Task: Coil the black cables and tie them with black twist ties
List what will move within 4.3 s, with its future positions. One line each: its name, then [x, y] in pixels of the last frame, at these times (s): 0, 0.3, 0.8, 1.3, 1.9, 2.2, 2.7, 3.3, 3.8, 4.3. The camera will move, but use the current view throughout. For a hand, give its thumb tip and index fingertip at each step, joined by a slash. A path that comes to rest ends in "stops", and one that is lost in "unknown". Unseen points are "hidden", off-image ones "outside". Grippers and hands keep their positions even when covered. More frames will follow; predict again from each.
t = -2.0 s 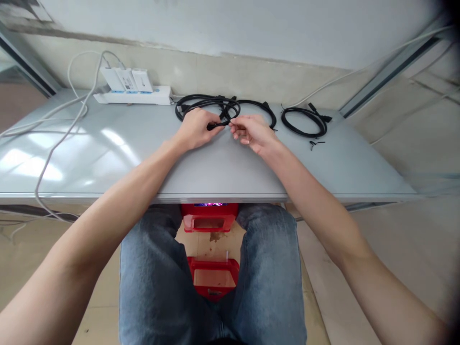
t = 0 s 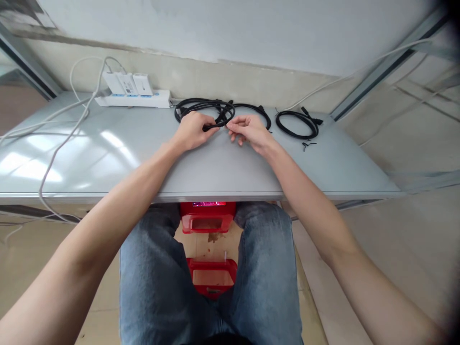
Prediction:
right hand: [219, 124]/[228, 127] [219, 130]/[227, 127] [217, 130]/[227, 132] [225, 133]/[226, 135] [227, 134]/[226, 134] [229, 136]/[227, 132] [226, 126]/[222, 126] [222, 126]/[219, 129] [218, 123]/[221, 127] [218, 122]/[223, 128]

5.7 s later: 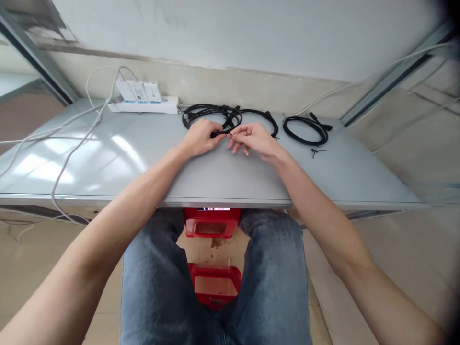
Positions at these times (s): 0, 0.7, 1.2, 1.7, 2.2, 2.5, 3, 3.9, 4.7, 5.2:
left hand: [224, 136]/[216, 141] [225, 135]/[218, 140] [224, 136]/[219, 141] [224, 136]/[219, 141] [225, 138]/[219, 142] [224, 137]/[219, 142] [228, 134]/[227, 137] [228, 130]/[226, 135] stops
right hand: [223, 139]/[231, 136] [229, 134]/[228, 136] [229, 132]/[229, 137] [227, 131]/[229, 136] [228, 131]/[233, 137] [223, 134]/[230, 136] [225, 127]/[231, 133] [225, 126]/[226, 124] [231, 126]/[225, 131] [228, 125]/[228, 131]

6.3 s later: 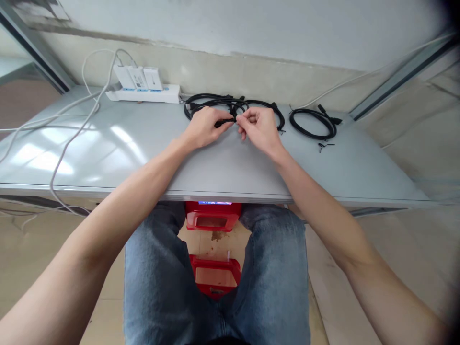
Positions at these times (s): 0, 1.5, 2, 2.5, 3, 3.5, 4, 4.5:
right hand: [226, 111]/[239, 122] [227, 111]/[238, 117] [230, 121]/[236, 123] [228, 120]/[237, 129] [229, 120]/[237, 121] [228, 114]/[238, 118] [227, 120]/[239, 125] [231, 127]/[236, 127]

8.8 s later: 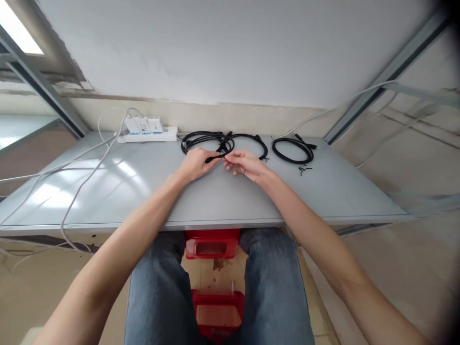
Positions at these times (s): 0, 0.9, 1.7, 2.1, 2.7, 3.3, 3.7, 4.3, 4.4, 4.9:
coiled black cable: [208, 145] [207, 146] [206, 146] [206, 145] [204, 146] [201, 145] [201, 142] [192, 170] stops
black twist tie: [304, 170] [304, 170] [304, 170] [304, 170] [304, 170] [304, 170] [304, 170] [298, 169] [297, 169] [293, 168]
left hand: [219, 158]/[220, 158] [218, 157]/[218, 157] [218, 159]/[219, 156] [219, 159]/[221, 156] [218, 163]/[216, 164] [211, 147]/[208, 150] [212, 156]/[209, 160] [148, 178]/[170, 170] [151, 169]/[164, 155] [189, 152]/[192, 142]

